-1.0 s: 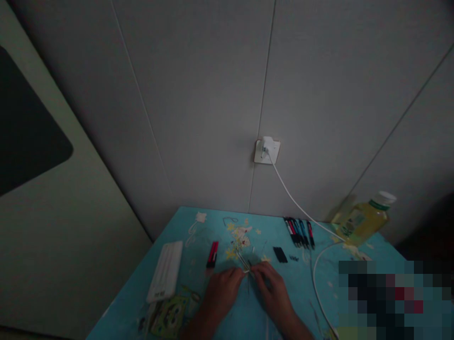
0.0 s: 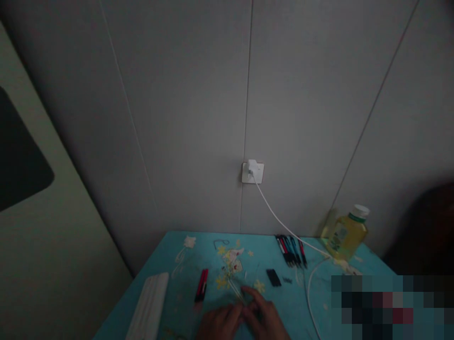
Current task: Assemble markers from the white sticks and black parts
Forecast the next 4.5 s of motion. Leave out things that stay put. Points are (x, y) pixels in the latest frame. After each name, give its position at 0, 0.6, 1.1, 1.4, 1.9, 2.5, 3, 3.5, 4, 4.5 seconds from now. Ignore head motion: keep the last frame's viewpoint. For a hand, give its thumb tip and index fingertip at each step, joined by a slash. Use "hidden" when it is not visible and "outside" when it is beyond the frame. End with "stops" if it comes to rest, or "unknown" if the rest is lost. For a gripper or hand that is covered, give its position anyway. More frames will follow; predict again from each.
black pen grip: (270, 278) (270, 278) (270, 278) (270, 278) (270, 278) (270, 278) (265, 276) (255, 281) (251, 290) (250, 291)
right hand: (244, 311)/(240, 291) (276, 285)/(272, 280) (273, 284)/(270, 283) (270, 285)/(267, 277) outside (267, 283)/(267, 278) (269, 282)/(269, 277) (261, 287)/(260, 276) (255, 292)/(255, 280) (254, 295)/(254, 283)

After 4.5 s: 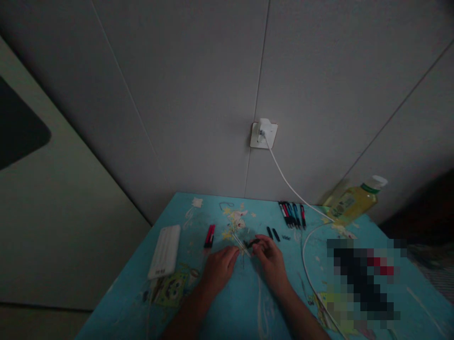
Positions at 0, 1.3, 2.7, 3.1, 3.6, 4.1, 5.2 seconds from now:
black pen grip: (253, 243) (242, 254) (244, 255) (240, 254) (242, 253) (242, 255) (245, 259)
left hand: (237, 253)/(240, 253) (240, 258)/(240, 258) (241, 260)/(244, 255) (241, 258)/(239, 252) (240, 257)/(242, 253) (241, 259)/(243, 255) (245, 264)/(246, 257)
right hand: (255, 246)/(256, 237) (248, 257)/(245, 250) (278, 235)/(277, 233) (254, 248)/(253, 248) (253, 249)/(251, 248) (250, 254)/(248, 253) (250, 255)/(252, 265)

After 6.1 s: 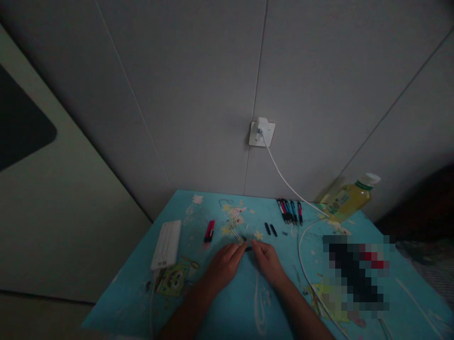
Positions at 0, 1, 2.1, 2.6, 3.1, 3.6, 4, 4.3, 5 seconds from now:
blue pen barrel: (243, 249) (241, 247) (252, 264) (249, 259) (248, 257) (247, 255) (249, 259) (249, 258) (244, 253)
black pen grip: (248, 249) (247, 246) (254, 243) (250, 238) (249, 236) (248, 235) (251, 237) (250, 238) (262, 226)
small metal pen tip: hidden hidden (255, 234) (250, 229) (249, 226) (248, 226) (252, 228) (251, 228) (260, 218)
left hand: (240, 256)/(247, 243) (239, 254)/(247, 241) (256, 298)/(258, 267) (255, 291)/(254, 263) (253, 288)/(252, 261) (252, 286)/(252, 260) (254, 295)/(254, 263) (253, 293)/(254, 262) (239, 262)/(246, 258)
right hand: (253, 242)/(255, 259) (252, 243)/(256, 254) (257, 239)/(249, 236) (255, 240)/(252, 253) (252, 242)/(249, 252) (251, 243)/(245, 243) (252, 242)/(245, 243) (253, 241)/(247, 242) (250, 254)/(240, 244)

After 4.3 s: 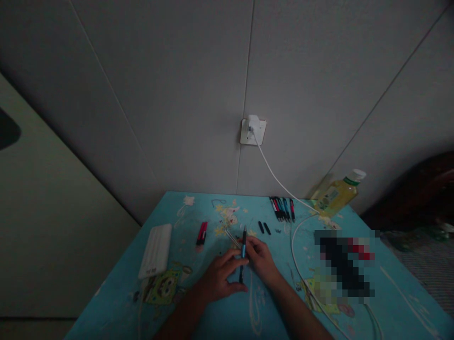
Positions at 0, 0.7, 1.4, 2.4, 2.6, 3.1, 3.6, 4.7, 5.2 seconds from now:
blue pen barrel: (243, 259) (238, 254) (270, 222) hidden hidden hidden hidden hidden hidden
black pen grip: (244, 238) (255, 225) (264, 214) hidden hidden hidden hidden hidden hidden
small metal pen tip: (245, 229) (253, 217) (260, 208) hidden hidden hidden hidden hidden hidden
left hand: (248, 295)/(248, 262) (233, 264)/(239, 260) (228, 250)/(233, 253) (238, 266)/(239, 272) (238, 266)/(238, 272) (238, 265)/(238, 272) (238, 264)/(237, 272) (238, 265)/(238, 273) (236, 262)/(236, 269)
right hand: (246, 242)/(240, 243) (244, 254)/(233, 245) (271, 225)/(268, 219) unknown

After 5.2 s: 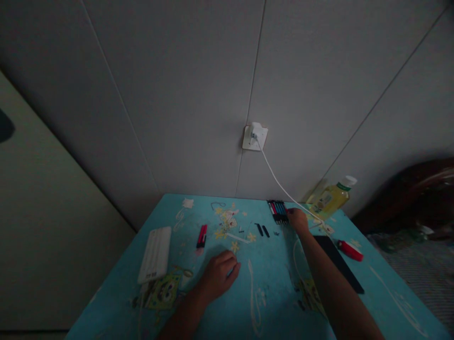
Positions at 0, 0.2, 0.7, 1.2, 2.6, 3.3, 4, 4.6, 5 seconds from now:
red pen barrel: (203, 237) (203, 237) (205, 232) (219, 239) (230, 249) (232, 248) (231, 249) stops
white refill stick: hidden hidden hidden hidden (245, 231) (250, 238) (254, 237) (250, 242) (252, 242)
left hand: (237, 264)/(237, 271) (217, 244)/(219, 246) (207, 241)/(208, 232) (215, 245)/(220, 241) (224, 246)/(226, 246) (223, 246)/(229, 247) (224, 245)/(230, 247) (223, 245)/(229, 247) (221, 244)/(226, 246)
right hand: (287, 211)/(289, 212) (287, 212)/(286, 211) (245, 240)/(242, 237) (245, 244)/(243, 243) (251, 239)/(247, 231) (245, 244)/(245, 247) (249, 241)/(250, 241) (245, 246)/(246, 244) (249, 245)/(250, 244)

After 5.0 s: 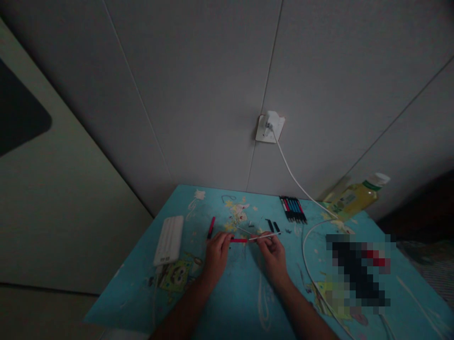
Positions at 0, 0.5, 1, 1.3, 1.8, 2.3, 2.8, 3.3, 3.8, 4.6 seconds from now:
red pen barrel: (237, 241) (243, 247) (231, 235) (229, 235) hidden hidden hidden hidden hidden hidden
white refill stick: (262, 237) (255, 239) (232, 223) (232, 226) (239, 241) (241, 242) (242, 242) (242, 243) (242, 245) hidden
left hand: (230, 237)/(235, 239) (244, 252)/(247, 248) (234, 240)/(233, 230) (231, 238)/(233, 231) (237, 245)/(241, 245) (237, 246)/(238, 250) (237, 246)/(238, 251) (238, 246)/(238, 252) (239, 249)/(239, 254) (240, 249)/(244, 246)
right hand: (258, 240)/(260, 239) (253, 243)/(251, 243) (253, 230)/(249, 227) (254, 226)/(252, 230) (254, 240)/(249, 238) (250, 244)/(247, 235) (251, 243)/(249, 234) (251, 244)/(249, 235) (250, 245)/(247, 236) (272, 228)/(273, 227)

